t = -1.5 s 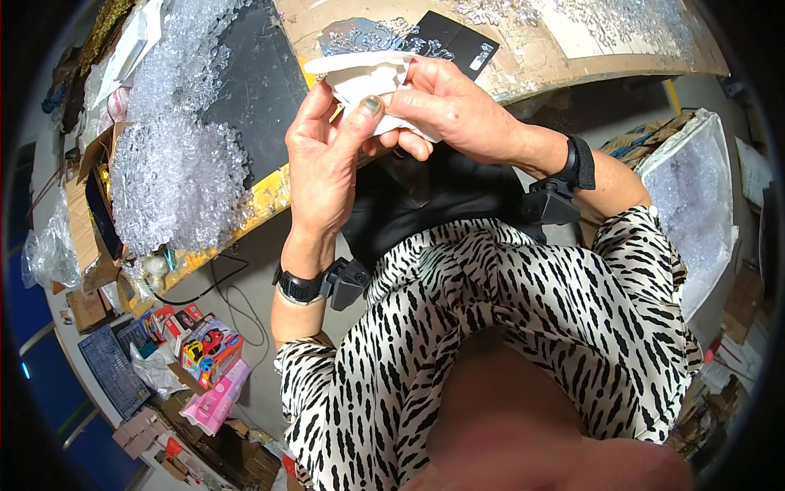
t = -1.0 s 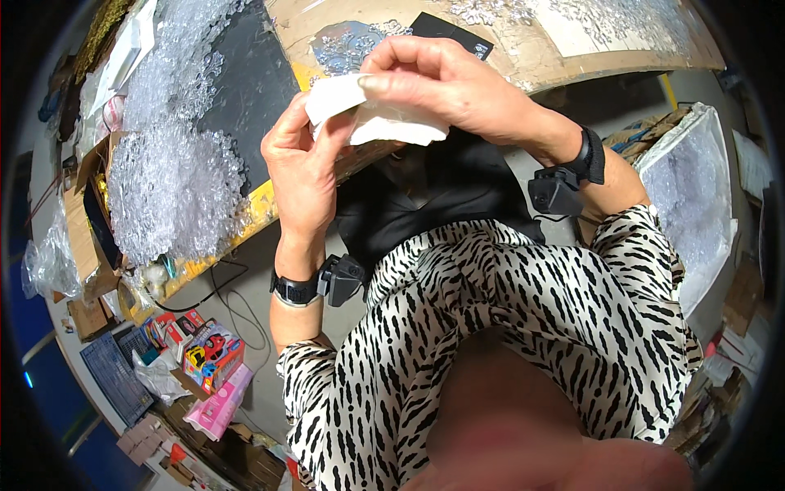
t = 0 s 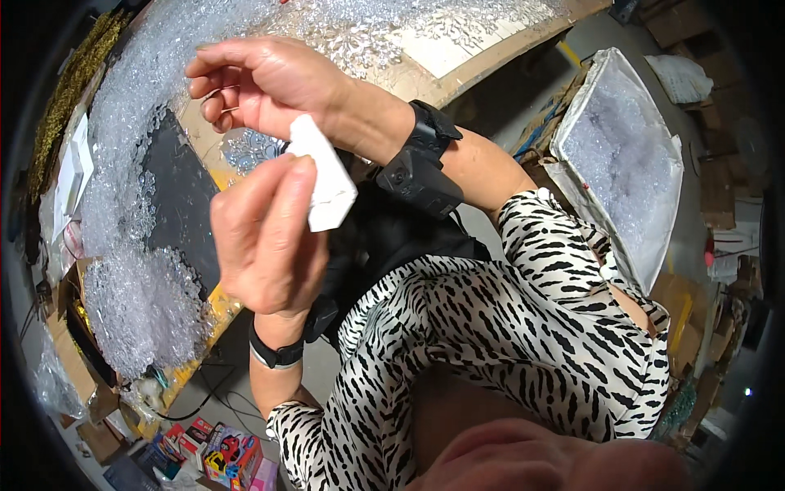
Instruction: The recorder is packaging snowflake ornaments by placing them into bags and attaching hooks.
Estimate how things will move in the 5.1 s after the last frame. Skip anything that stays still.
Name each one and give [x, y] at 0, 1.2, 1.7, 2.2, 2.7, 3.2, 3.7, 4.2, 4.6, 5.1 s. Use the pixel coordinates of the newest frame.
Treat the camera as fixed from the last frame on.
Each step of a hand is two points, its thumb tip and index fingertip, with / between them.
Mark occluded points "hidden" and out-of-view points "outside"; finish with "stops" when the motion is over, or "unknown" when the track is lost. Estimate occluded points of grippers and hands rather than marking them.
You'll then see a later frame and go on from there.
white tissue: [324, 178] [332, 214] [386, 218] [442, 218] [383, 223] [411, 202] [367, 227] [437, 244] [392, 229] [413, 221]
left hand: [308, 204]/[306, 161] [299, 237]/[314, 200] [383, 240]/[391, 224] [406, 240]/[433, 203] [374, 249]/[392, 228] [382, 233]/[404, 199] [344, 250]/[366, 226] [369, 239]/[402, 206] [363, 248]/[387, 219] [396, 243]/[417, 225]
right hand: [205, 50]/[192, 77] [195, 66]/[180, 100] [198, 56]/[185, 96] [198, 67]/[188, 123] [193, 49]/[178, 93] [174, 90]/[171, 128] [223, 45]/[196, 105] [139, 185]/[141, 146] [174, 107]/[166, 105] [186, 124]/[181, 109]

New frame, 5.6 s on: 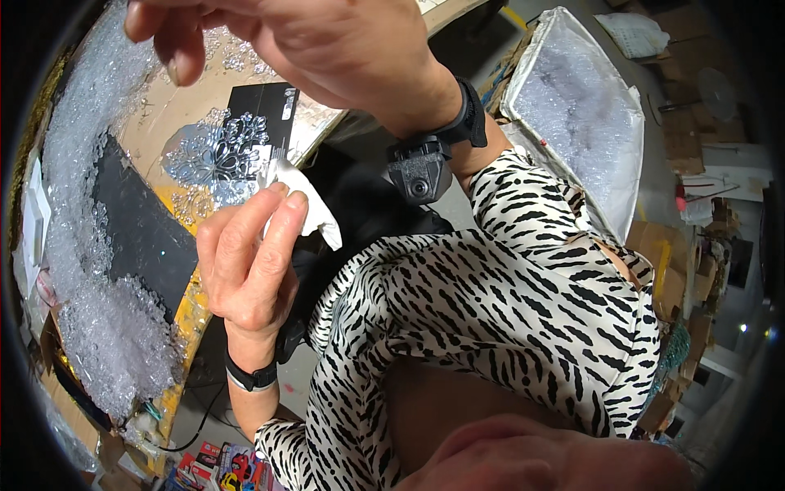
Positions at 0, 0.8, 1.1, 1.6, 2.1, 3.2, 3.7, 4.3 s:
white tissue: [304, 200] [371, 190] [367, 177] [300, 206] [398, 172] [350, 165] [398, 184] [433, 200]
left hand: [285, 225]/[299, 194] [352, 217]/[366, 193] [341, 211]/[359, 177] [274, 231]/[292, 197] [386, 194]/[401, 173] [329, 216]/[322, 168] [214, 218]/[202, 204] [223, 222]/[214, 207]

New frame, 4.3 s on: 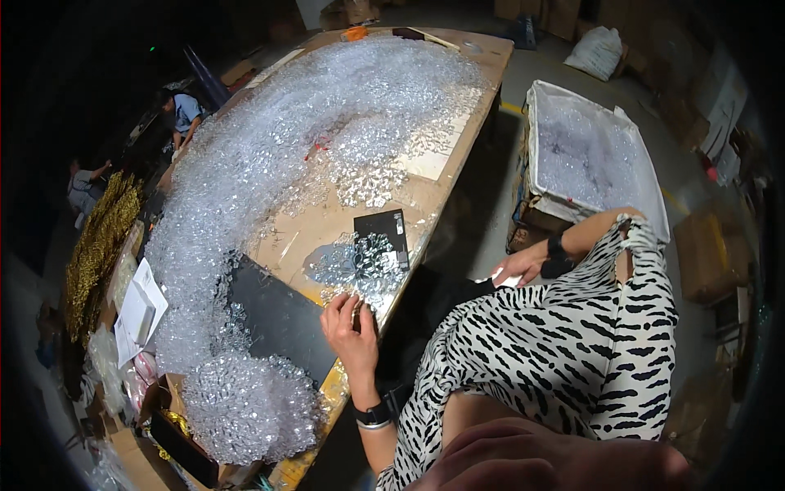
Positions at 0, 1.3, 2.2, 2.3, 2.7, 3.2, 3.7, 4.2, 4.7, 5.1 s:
left hand: [364, 309]/[356, 299] [371, 305]/[364, 298] [369, 310]/[364, 303] [370, 309]/[365, 302] [363, 307]/[352, 299] [372, 307]/[337, 295] [397, 314]/[360, 292] [404, 314]/[396, 302] [333, 312]/[325, 296] [322, 302]/[320, 290]
right hand: [500, 286]/[492, 286] [451, 297]/[453, 302] [511, 289]/[510, 291] [514, 289]/[513, 291] [530, 269]/[519, 274] [406, 270]/[376, 241] [430, 255]/[412, 239] [406, 260]/[405, 277] [406, 256]/[396, 271] [399, 254]/[388, 270]

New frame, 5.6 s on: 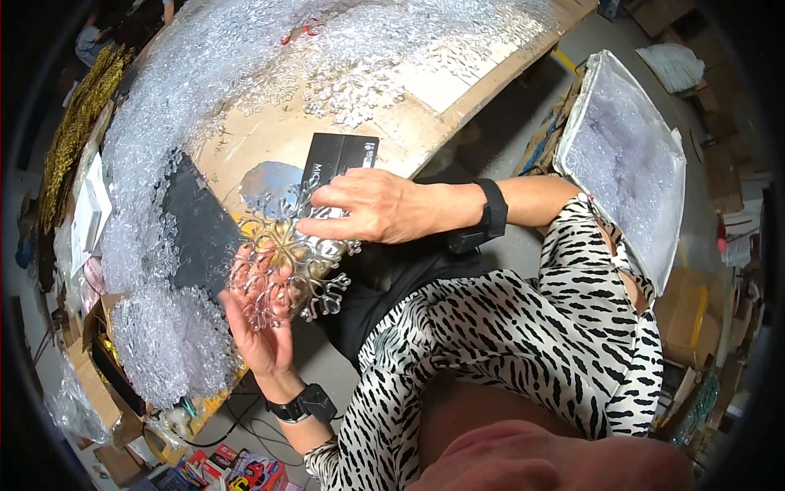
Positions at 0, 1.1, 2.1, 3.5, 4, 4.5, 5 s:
clear plastic snowflake ornament: [292, 255] [277, 247] [280, 252] [289, 244] [271, 249] [280, 259] [284, 259]
thin hanging string: hidden hidden hidden [318, 183] [278, 207] [242, 250] [243, 251]
left hand: [218, 289]/[245, 248] [248, 278]/[247, 261] [246, 284]/[247, 266] [253, 275]/[254, 257] [239, 279]/[229, 262] [239, 251]/[228, 226] [239, 251]/[229, 236]
right hand: [345, 226]/[307, 227] [406, 101]/[405, 94] [348, 116]/[353, 105] [296, 155]/[302, 155] [275, 189]/[262, 176] [248, 241]/[204, 215] [248, 246]/[207, 223]

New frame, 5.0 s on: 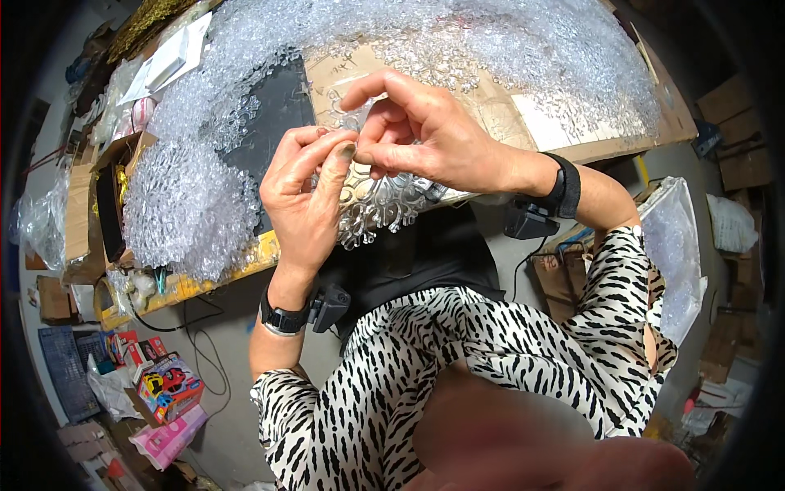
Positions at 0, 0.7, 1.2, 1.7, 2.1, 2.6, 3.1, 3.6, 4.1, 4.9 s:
clear plastic snowflake ornament: [374, 187] [371, 172] [373, 175] [378, 176] [383, 177] [392, 184] [380, 188] [369, 188] [354, 228] [366, 243]
thin hanging string: [356, 152] [363, 138] [368, 140] [368, 144] [369, 152] [374, 163] [353, 142] [324, 121] [337, 137] [361, 150]
left hand: [350, 150]/[349, 133] [350, 168]/[349, 149] [356, 175]/[354, 154] unknown
right hand: [367, 150]/[342, 107] [383, 127]/[383, 125] [387, 129]/[387, 123] [387, 131]/[387, 125] [378, 144]/[381, 135] [375, 149]/[365, 134] [363, 134]/[358, 136] [337, 106]/[327, 117] [356, 130]/[347, 137] [378, 148]/[372, 184]

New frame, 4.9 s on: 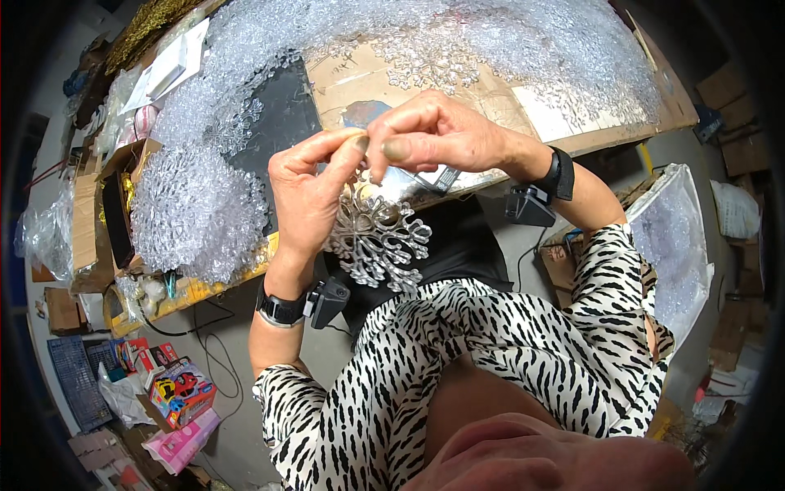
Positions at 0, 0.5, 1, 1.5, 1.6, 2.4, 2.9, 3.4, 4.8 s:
clear plastic snowflake ornament: [374, 236] [374, 200] [378, 203] [250, 168] [187, 168] hidden hidden hidden hidden
black printed card: [434, 172] [434, 172] [434, 172] [434, 172] [434, 172] [434, 172] [434, 172] [456, 154] [407, 150]
clear plastic snowflake ornament: [429, 61] [429, 61] [429, 61] [429, 61] [429, 61] [429, 61] [427, 73] [428, 63] [299, 126]
thin hanging string: [365, 145] [358, 129] [365, 132] hidden hidden hidden hidden hidden hidden
left hand: [359, 146]/[364, 137] [350, 143]/[347, 128] [360, 144]/[361, 133] [170, 158]/[143, 125] [124, 183]/[104, 164] [190, 226]/[153, 197] [360, 213]/[356, 193] [439, 222]/[437, 185] [307, 162]/[314, 152]
right hand: [382, 140]/[378, 177] [377, 122]/[337, 120] [372, 121]/[364, 123] [411, 57]/[394, 72] [417, 69]/[404, 86] [445, 57]/[450, 52] [436, 85]/[437, 46] [426, 61]/[443, 36] [515, 60]/[514, 57]

